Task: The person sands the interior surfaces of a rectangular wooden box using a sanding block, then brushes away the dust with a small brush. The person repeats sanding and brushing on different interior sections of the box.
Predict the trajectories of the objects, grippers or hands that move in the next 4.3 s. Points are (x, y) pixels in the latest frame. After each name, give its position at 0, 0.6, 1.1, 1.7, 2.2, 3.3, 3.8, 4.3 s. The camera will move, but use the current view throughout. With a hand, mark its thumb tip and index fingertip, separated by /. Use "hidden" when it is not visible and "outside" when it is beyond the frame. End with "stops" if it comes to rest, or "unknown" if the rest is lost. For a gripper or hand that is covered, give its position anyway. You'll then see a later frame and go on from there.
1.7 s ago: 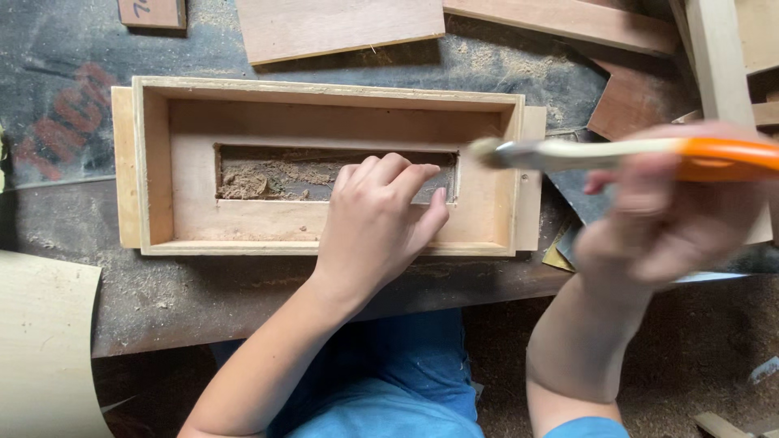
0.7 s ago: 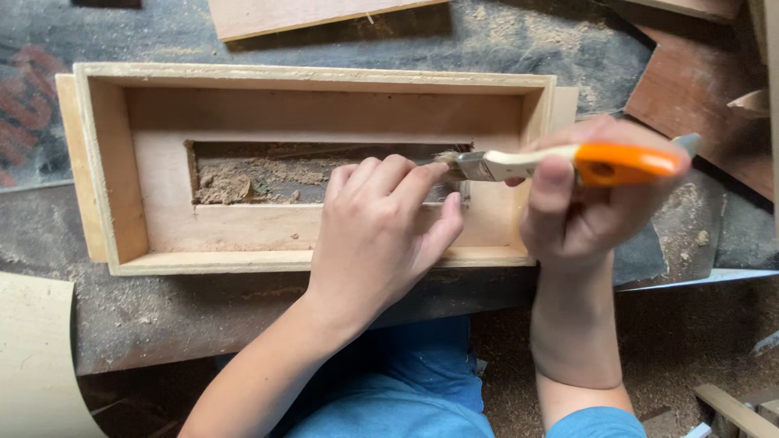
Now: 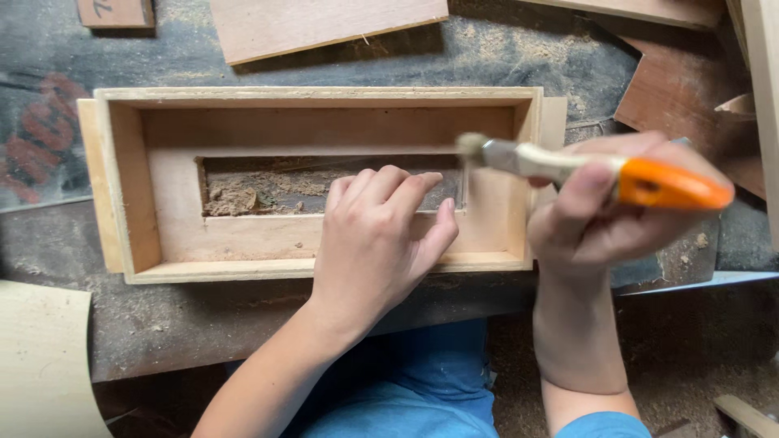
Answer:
small paintbrush with orange-tipped handle: (587, 170) (542, 172) (463, 203) (303, 228) (193, 238) (184, 227) (184, 249) (201, 239)
left hand: (447, 209)/(435, 182) (402, 235)/(384, 222) (241, 221)/(230, 213) (232, 221)/(211, 242) (173, 242)/(180, 252) (88, 261)/(150, 254) (87, 265)/(148, 254) (98, 259)/(153, 253)
right hand: (571, 171)/(590, 163) (553, 162)/(550, 169) (474, 202)/(492, 200) (302, 204)/(334, 210) (165, 196)/(192, 194) (166, 201)/(187, 205) (174, 218)/(190, 214) (192, 217)/(212, 213)

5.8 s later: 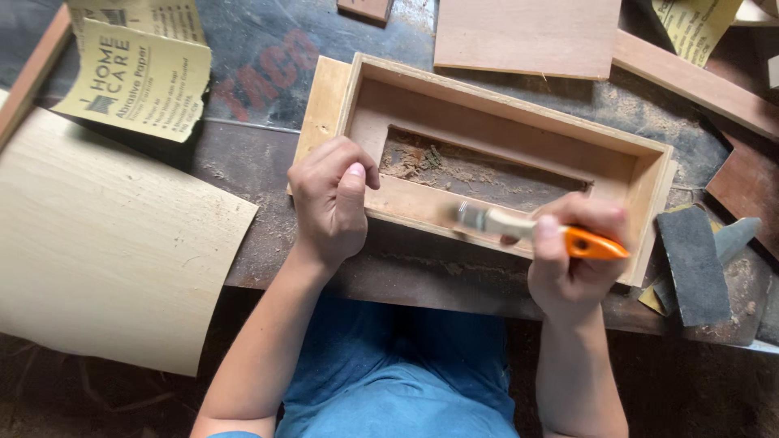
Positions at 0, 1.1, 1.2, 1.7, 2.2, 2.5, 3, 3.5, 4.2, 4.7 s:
small paintbrush with orange-tipped handle: (533, 231) (589, 231) (623, 247) (504, 243) (658, 298) (529, 240) (679, 279) (592, 277) (636, 228) (647, 233)
left hand: (358, 164)/(368, 180) (357, 166)/(364, 183) (356, 167)/(363, 184) (363, 174)/(366, 189) stops
right hand: (545, 213)/(556, 217) (598, 228)/(612, 232) (638, 249)/(648, 255) (502, 243)/(517, 245) (663, 279)/(678, 299) (529, 237)/(549, 244) (684, 271)/(695, 285) (597, 284)/(619, 299) (633, 236)/(650, 252) (656, 238)/(670, 255)

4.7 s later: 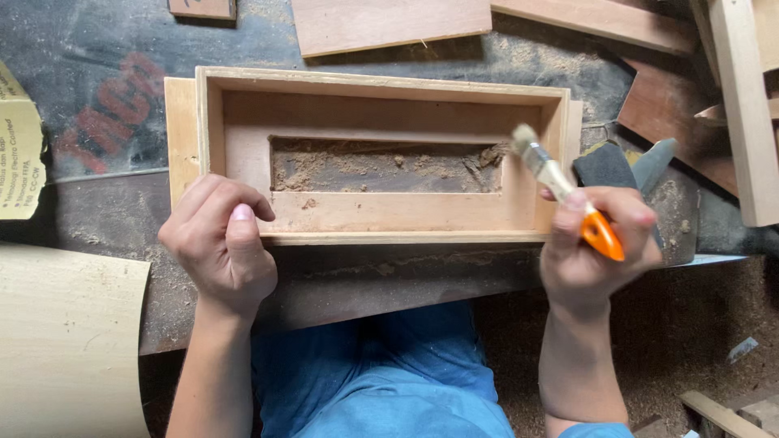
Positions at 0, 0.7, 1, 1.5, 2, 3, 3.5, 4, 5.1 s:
small paintbrush with orange-tipped handle: (565, 191) (522, 221) (520, 227) (565, 221) (382, 219) (329, 191) (367, 188) (342, 179) (293, 205)
left hand: (247, 203)/(264, 216) (269, 184)/(278, 196) (428, 197)/(405, 151) (321, 151)/(307, 137) (220, 167)/(229, 149) (210, 204)/(225, 188) (223, 168)/(244, 155) (208, 170)/(236, 159) (193, 181)/(226, 175)
right hand: (573, 196)/(591, 209) (542, 227)/(568, 233) (546, 238)/(571, 244) (586, 230)/(606, 230) (384, 210)/(401, 206) (327, 180)/(341, 177) (365, 172)/(381, 174) (346, 162)/(364, 168) (293, 194)/(314, 195)

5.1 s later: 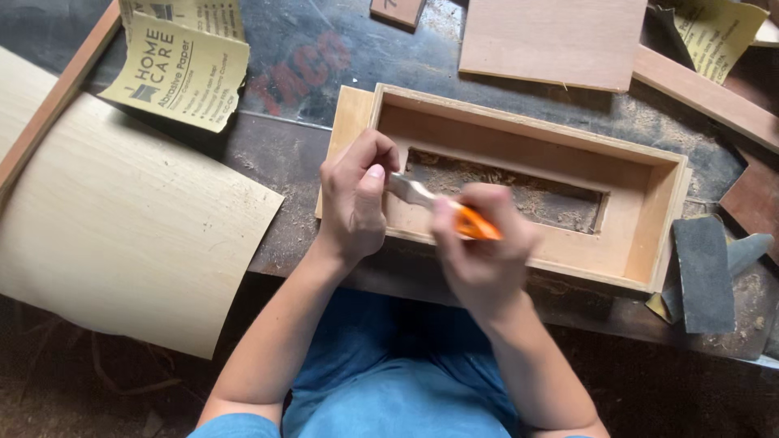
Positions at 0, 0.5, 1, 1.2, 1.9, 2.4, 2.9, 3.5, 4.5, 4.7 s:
small paintbrush with orange-tipped handle: (438, 207) (425, 192) (416, 228) (471, 206) (421, 145) (579, 209) (695, 235) (633, 259) (511, 261) (567, 303)
left hand: (378, 167)/(388, 168) (375, 165)/(383, 167) (373, 163)/(382, 167) (378, 166)/(384, 166) (374, 166)/(382, 174) (372, 174)/(378, 180) (384, 182)/(392, 187) (382, 182)/(386, 184) (386, 180)/(387, 183) (404, 182)/(399, 188)
right hand: (442, 199)/(458, 204) (420, 180)/(436, 189) (417, 228)/(434, 227) (477, 203)/(489, 203) (414, 153)/(415, 139) (578, 205)/(583, 196) (677, 222)/(681, 223) (629, 264)/(631, 256) (486, 267)/(498, 255) (527, 303)/(550, 292)

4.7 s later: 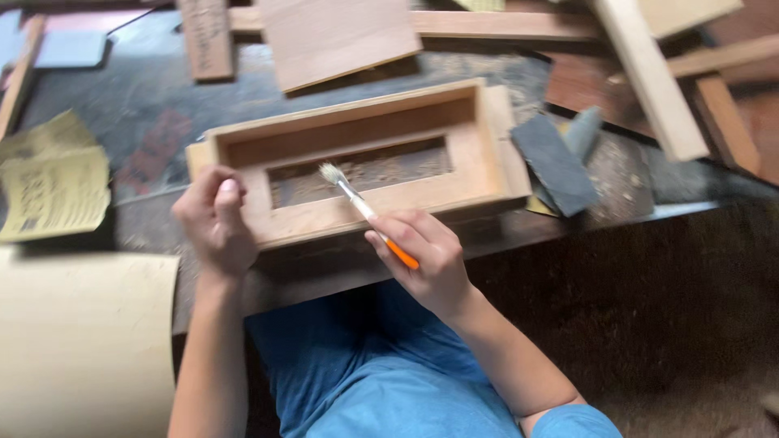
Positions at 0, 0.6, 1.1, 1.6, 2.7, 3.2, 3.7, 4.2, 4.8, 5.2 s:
small paintbrush with orange-tipped handle: (369, 215) (492, 201) (568, 139) (545, 145) (500, 134) stops
rolled gray sandpaper: (579, 135) (579, 135) (579, 135) (579, 135) (490, 117) (399, 168) (357, 170) (393, 149) (347, 193) (343, 172)
flat dark sanding block: (554, 165) (554, 165) (554, 165) (567, 168) hidden (506, 139) stops
left hand: (229, 182)/(240, 190) (479, 180)/(468, 177) (552, 162)/(536, 146) (560, 160)/(554, 139) (408, 161)/(394, 154) (299, 180)/(288, 175) (268, 183)/(263, 172) (266, 187)/(264, 167) (251, 190)/(257, 167) (255, 193)/(259, 171)
right hand: (369, 234)/(371, 215) (491, 220)/(501, 206) (561, 152)/(577, 134) (591, 140)/(591, 153) (487, 120)/(502, 94) (414, 171)/(391, 155) (368, 179)/(339, 164) (371, 187)/(341, 182) (361, 204)/(321, 188) (354, 180)/(332, 161)

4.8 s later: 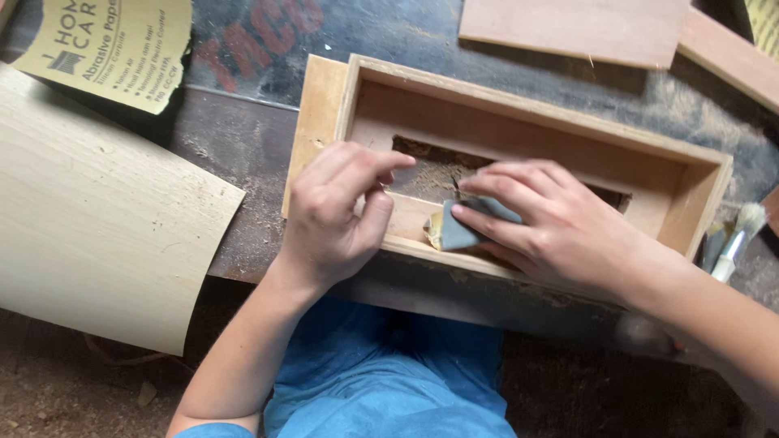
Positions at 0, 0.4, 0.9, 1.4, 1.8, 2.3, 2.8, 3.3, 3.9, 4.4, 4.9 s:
rolled gray sandpaper: (481, 224) (492, 198) (464, 218) (422, 213) (446, 221) (440, 222) (424, 212) (411, 197) (437, 216) (445, 220) (451, 233)
right hand: (488, 241)/(455, 206) (502, 217)/(488, 180) (467, 253)/(454, 200) (452, 236)/(413, 197) (480, 240)/(421, 200) (465, 246)/(420, 204) (452, 223)/(423, 199) (438, 227)/(398, 192) (468, 234)/(428, 204) (474, 237)/(432, 207) (475, 251)/(430, 216)

